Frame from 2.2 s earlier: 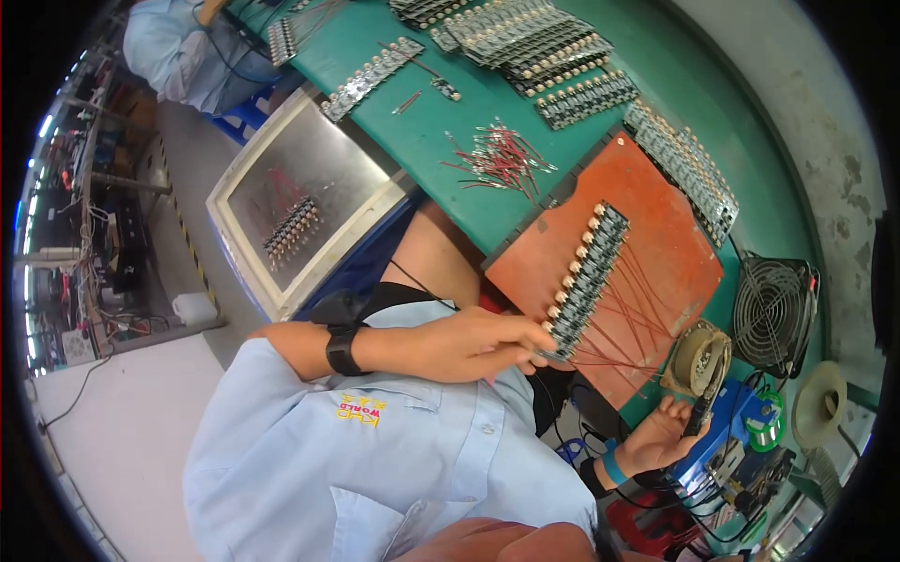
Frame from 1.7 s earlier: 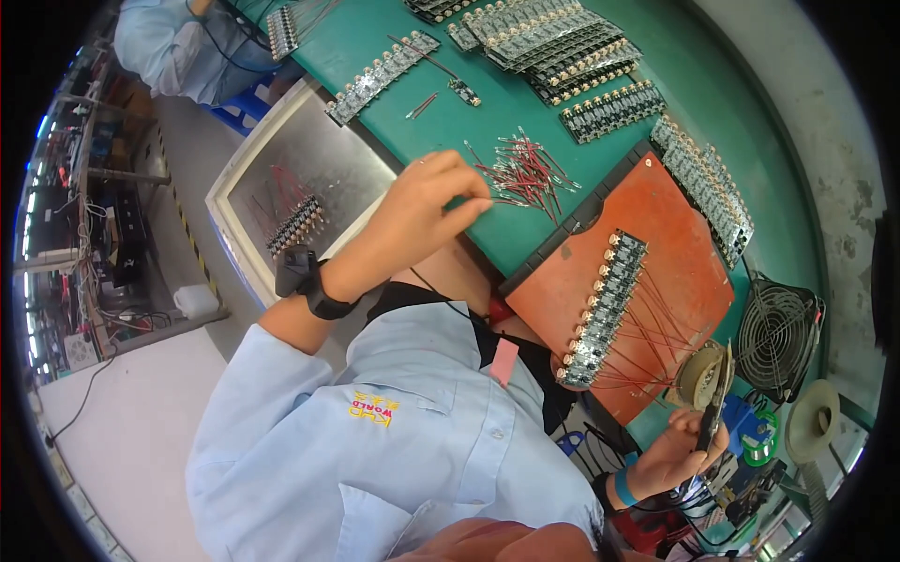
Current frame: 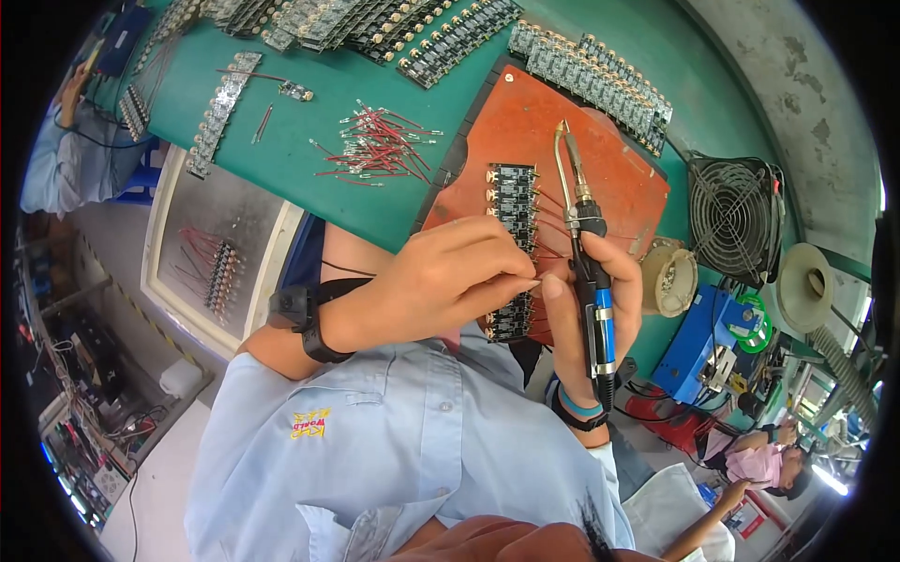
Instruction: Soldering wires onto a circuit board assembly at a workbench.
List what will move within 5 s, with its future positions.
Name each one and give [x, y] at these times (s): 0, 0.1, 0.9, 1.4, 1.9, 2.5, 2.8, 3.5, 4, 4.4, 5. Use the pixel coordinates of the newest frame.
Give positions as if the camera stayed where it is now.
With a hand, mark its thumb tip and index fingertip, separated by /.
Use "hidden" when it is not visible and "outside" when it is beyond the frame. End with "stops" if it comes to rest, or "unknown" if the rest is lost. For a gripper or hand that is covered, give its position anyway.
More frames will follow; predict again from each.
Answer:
black and blue soldering iron: [591, 253] [596, 251] [608, 271] [590, 328] [588, 326] [601, 318] [618, 275] [605, 260] [597, 260] [644, 266] [642, 280]
short red wire with LED: [540, 278] [538, 279] [474, 229] [437, 200] [440, 202] [440, 201] [487, 258] [517, 274] [520, 277] [501, 245] [469, 193]
left hand: [518, 282]/[521, 268] [517, 286]/[519, 271] [511, 245]/[502, 240] [483, 214]/[476, 217] [484, 216]/[476, 222] [487, 215]/[478, 224] [523, 273]/[510, 273] [532, 280]/[526, 281] [529, 286]/[517, 283] [491, 222]/[473, 222] [484, 190]/[468, 188]
right hand: [551, 278]/[589, 239] [558, 280]/[595, 238] [579, 313]/[632, 251] [571, 384]/[616, 330] [568, 381]/[608, 327] [580, 369]/[624, 310] [575, 322]/[633, 264] [552, 294]/[612, 246] [552, 290]/[592, 246] [601, 289]/[650, 245] [638, 333]/[663, 267]

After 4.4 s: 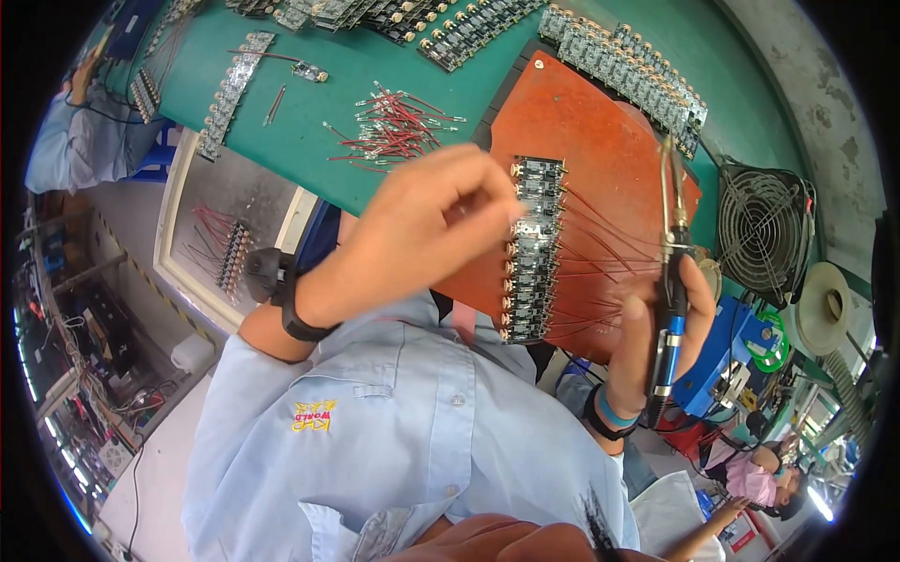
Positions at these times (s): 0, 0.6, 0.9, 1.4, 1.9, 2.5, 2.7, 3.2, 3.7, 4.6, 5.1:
black and blue soldering iron: [672, 278] [669, 292] [650, 300] [605, 295] [601, 291] [620, 292] [609, 291] [640, 288] [671, 301] [646, 295] [618, 273]
short red wire with LED: [525, 244] [494, 186] [493, 184] [496, 184] stops
short red wire with LED: hidden hidden hidden hidden hidden hidden hidden hidden hidden [441, 173] [563, 283]
left hand: [516, 219]/[497, 218] [510, 183]/[492, 180] [513, 186]/[491, 180] [513, 185]/[493, 178] [512, 185]/[493, 178] [512, 185]/[493, 178] [514, 184]/[495, 180] [517, 183]/[495, 178] [447, 133]/[435, 122] [425, 193]/[433, 180] [545, 265]/[549, 254]
right hand: [626, 298]/[680, 257] [659, 350]/[690, 279] [641, 363]/[673, 299] [584, 341]/[629, 296] [583, 346]/[624, 294] [594, 346]/[646, 294] [586, 342]/[634, 288] [599, 347]/[650, 290] [655, 352]/[693, 307] [631, 336]/[662, 280] [589, 303]/[617, 253]

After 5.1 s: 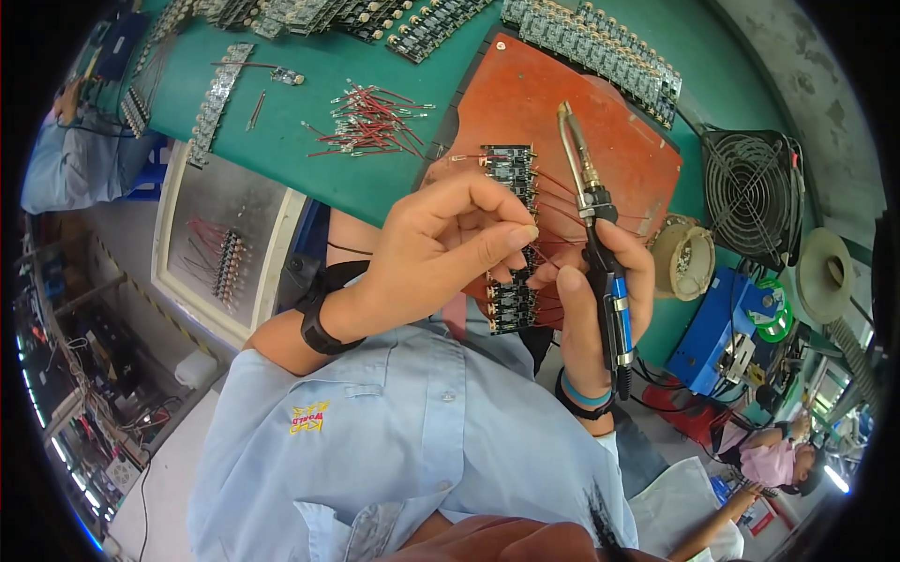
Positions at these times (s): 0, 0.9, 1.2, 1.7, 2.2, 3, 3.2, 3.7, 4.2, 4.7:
black and blue soldering iron: [599, 242] [607, 241] [632, 268] [589, 283] [584, 283] [589, 281] [586, 279] [660, 281] [680, 300] [679, 301]
short red wire with LED: [541, 256] [530, 259] hidden hidden hidden hidden hidden hidden [468, 178] [468, 178]
left hand: [519, 237]/[523, 226] [513, 271]/[515, 259] [481, 200]/[481, 189] [484, 185]/[483, 178] [480, 183]/[481, 176] [479, 181]/[478, 177] [483, 182]/[480, 177] [478, 184]/[480, 173] outside outside
right hand: [571, 274]/[597, 223] [575, 274]/[608, 223] [619, 318]/[659, 265] [573, 335]/[615, 284] [566, 330]/[606, 282] [563, 330]/[608, 280] [563, 328]/[605, 278] [651, 333]/[682, 288] [673, 331]/[693, 295] [672, 326]/[688, 291]

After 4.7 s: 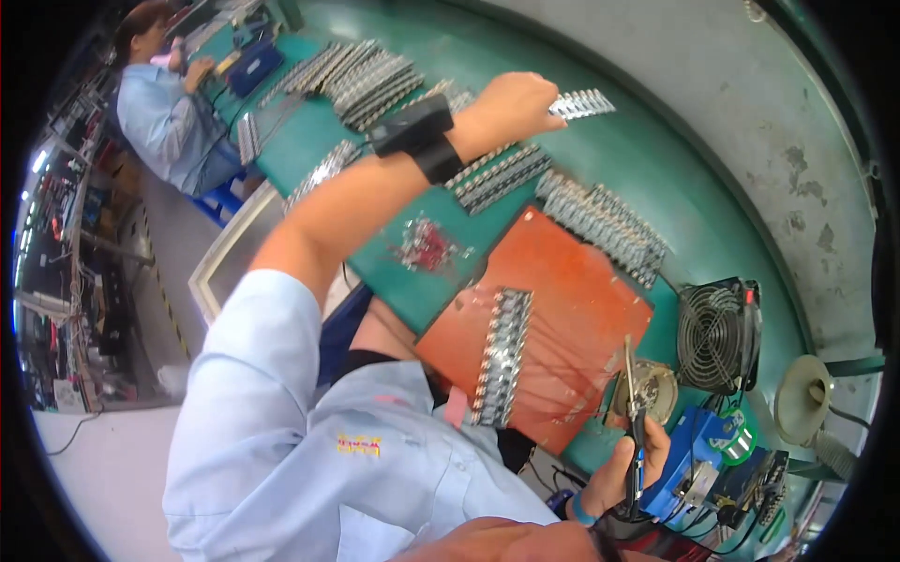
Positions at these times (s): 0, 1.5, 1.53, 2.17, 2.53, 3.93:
black and blue soldering iron: [636, 426] [588, 399] [587, 396] [562, 375] [571, 378] [553, 406]
short red wire with LED: hidden [455, 295] [465, 304] [519, 386] [519, 379] hidden
left hand: [563, 130]/[544, 113] [442, 291]/[439, 284] [451, 303]/[450, 296] [507, 391]/[512, 380] [505, 383]/[510, 374] [498, 326]/[499, 321]
right hand: [626, 443]/[647, 419] [569, 436]/[610, 403] [568, 435]/[606, 400] [531, 396]/[568, 364] [548, 397]/[581, 364] [532, 436]/[571, 406]

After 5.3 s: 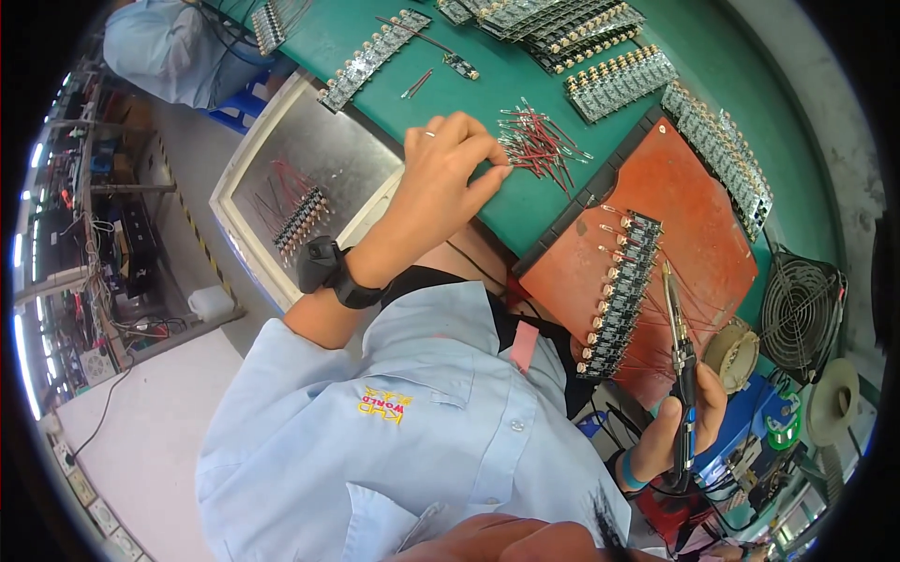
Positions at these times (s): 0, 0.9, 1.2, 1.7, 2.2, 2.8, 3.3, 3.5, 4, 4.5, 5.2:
black and blue soldering iron: [683, 368] [680, 340] [682, 339] [694, 347] [699, 357] [662, 378] [658, 377] [657, 378] [692, 389] [689, 369] [695, 369]
short red wire with LED: [516, 164] [639, 350] [644, 356] [648, 348] hidden hidden hidden hidden hidden [607, 268] [607, 268]
short red wire with LED: hidden hidden hidden hidden hidden hidden hidden hidden hidden [493, 156] [538, 179]
left hand: [498, 174]/[492, 166] [604, 348]/[617, 338] [609, 354]/[626, 341] [613, 344]/[625, 336] [603, 298]/[611, 293] [606, 269]/[610, 267] [607, 269]/[611, 267] [608, 268]/[613, 266] [612, 270]/[613, 265] [490, 163]/[484, 158] [526, 185]/[527, 179]
right hand: [673, 403]/[700, 366] [641, 356]/[681, 328] [637, 356]/[678, 328] [663, 361]/[699, 332] [676, 392]/[710, 356] [639, 419]/[681, 385] [634, 414]/[675, 384] [632, 415]/[675, 384] [675, 435]/[711, 394] [680, 404]/[705, 371] [681, 408]/[702, 365]

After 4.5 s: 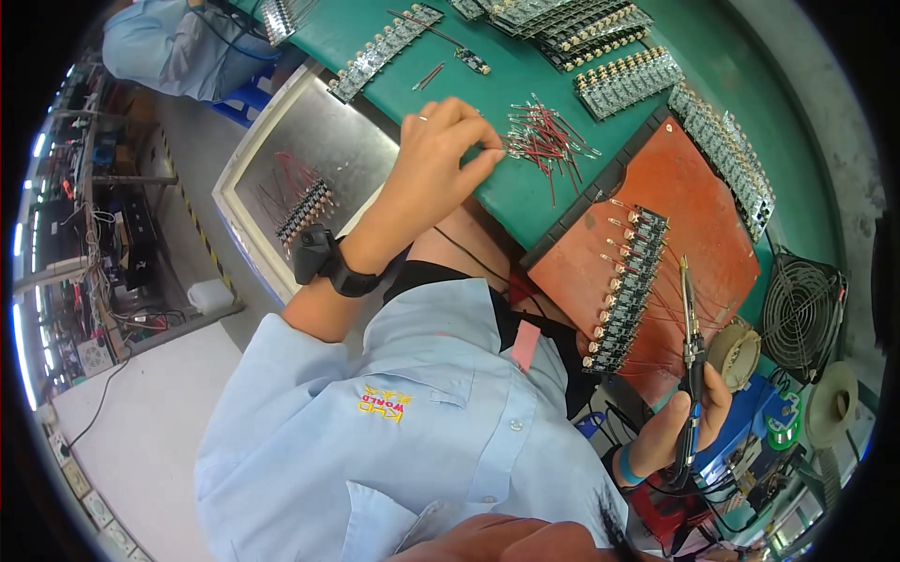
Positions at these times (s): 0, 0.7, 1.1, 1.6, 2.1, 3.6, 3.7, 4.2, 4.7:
black and blue soldering iron: [693, 365] [699, 365] [696, 380] [669, 390] [659, 383] hidden [655, 384] [666, 389] [698, 381]
short red wire with LED: [502, 150] [548, 174] [619, 271] [620, 266] [621, 267] [619, 284] [619, 284] [618, 285] hidden
left hand: [499, 157]/[494, 152] [536, 179]/[537, 173] [602, 277]/[617, 265] [603, 270]/[616, 255] [606, 270]/[619, 258] [597, 275]/[609, 275] [599, 275]/[609, 275] [599, 274]/[608, 274] [587, 319]/[606, 300]
right hand: [685, 400]/[709, 368] [686, 404]/[706, 362] [681, 423]/[713, 384] [646, 434]/[685, 408] [638, 424]/[678, 393] unknown

